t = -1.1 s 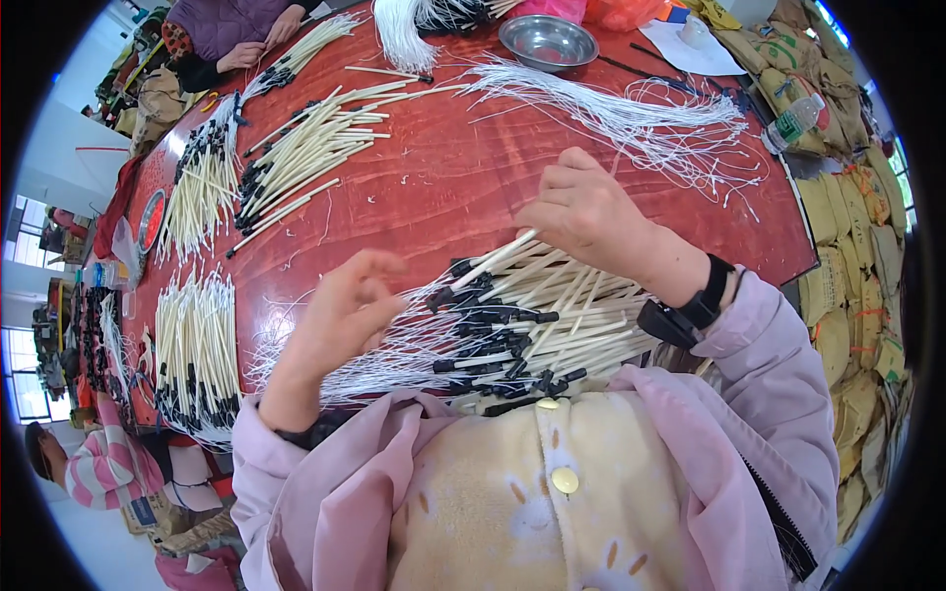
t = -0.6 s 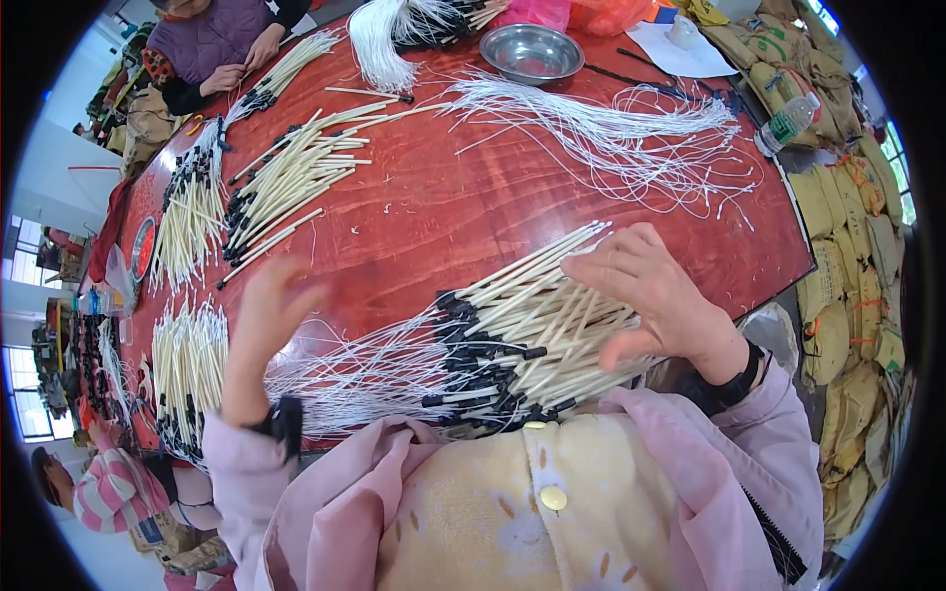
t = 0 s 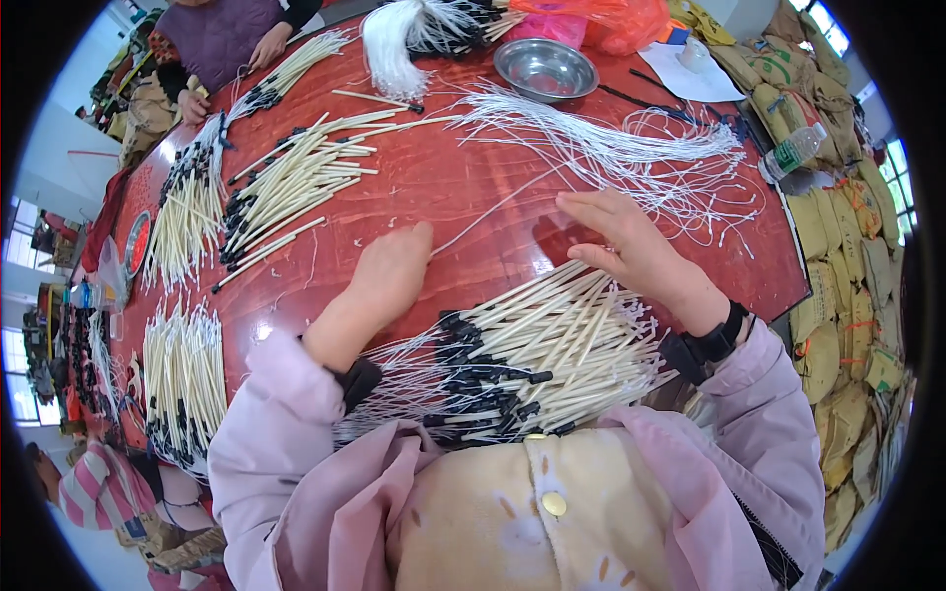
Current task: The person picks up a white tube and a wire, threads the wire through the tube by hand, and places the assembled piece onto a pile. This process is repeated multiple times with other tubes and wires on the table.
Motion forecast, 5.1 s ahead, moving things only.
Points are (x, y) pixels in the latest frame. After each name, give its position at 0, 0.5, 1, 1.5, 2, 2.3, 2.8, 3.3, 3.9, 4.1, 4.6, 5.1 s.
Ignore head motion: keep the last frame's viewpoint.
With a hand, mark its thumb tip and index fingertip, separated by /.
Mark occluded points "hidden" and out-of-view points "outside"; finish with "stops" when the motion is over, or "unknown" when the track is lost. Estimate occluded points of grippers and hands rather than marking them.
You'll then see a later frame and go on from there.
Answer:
white tube with black tip: (269, 251) (269, 251) (256, 263) (297, 359) (314, 381) (316, 377) (330, 332) (444, 260) (444, 272) (448, 296) (526, 287) hidden
thin white wire: (503, 202) (454, 251) (449, 260) (449, 260) (438, 261) (439, 261) (450, 252) (471, 253) (402, 283) (358, 315) hidden hidden
left hand: (426, 251)/(418, 248) (375, 306)/(366, 299) (294, 233)/(287, 226) (332, 320)/(328, 317) (351, 342)/(346, 339) (349, 337)/(344, 333) (378, 295)/(373, 291) (461, 275)/(453, 248) (397, 303)/(389, 282) (326, 327)/(324, 321) (368, 250)/(362, 229) (506, 204)/(504, 199)
right hand: (574, 259)/(561, 205) (538, 270)/(515, 206) (532, 277)/(520, 211) (523, 277)/(519, 210) (517, 288)/(518, 217) (516, 291)/(518, 219) (521, 292)/(525, 221) (522, 263)/(516, 208) (507, 266)/(505, 256) (532, 291)/(537, 281) (592, 286)/(582, 253) (580, 241)/(572, 201)

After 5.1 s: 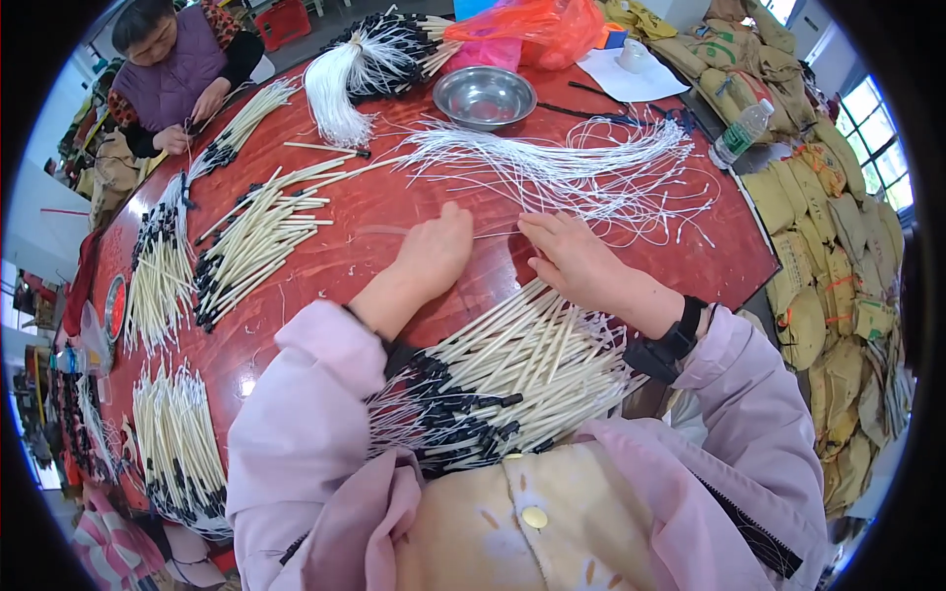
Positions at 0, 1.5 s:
thin white wire: (485, 236) (401, 292)
left hand: (458, 236)/(456, 231) (270, 260)/(267, 254)
right hand: (535, 261)/(522, 223) (490, 328)/(480, 253)

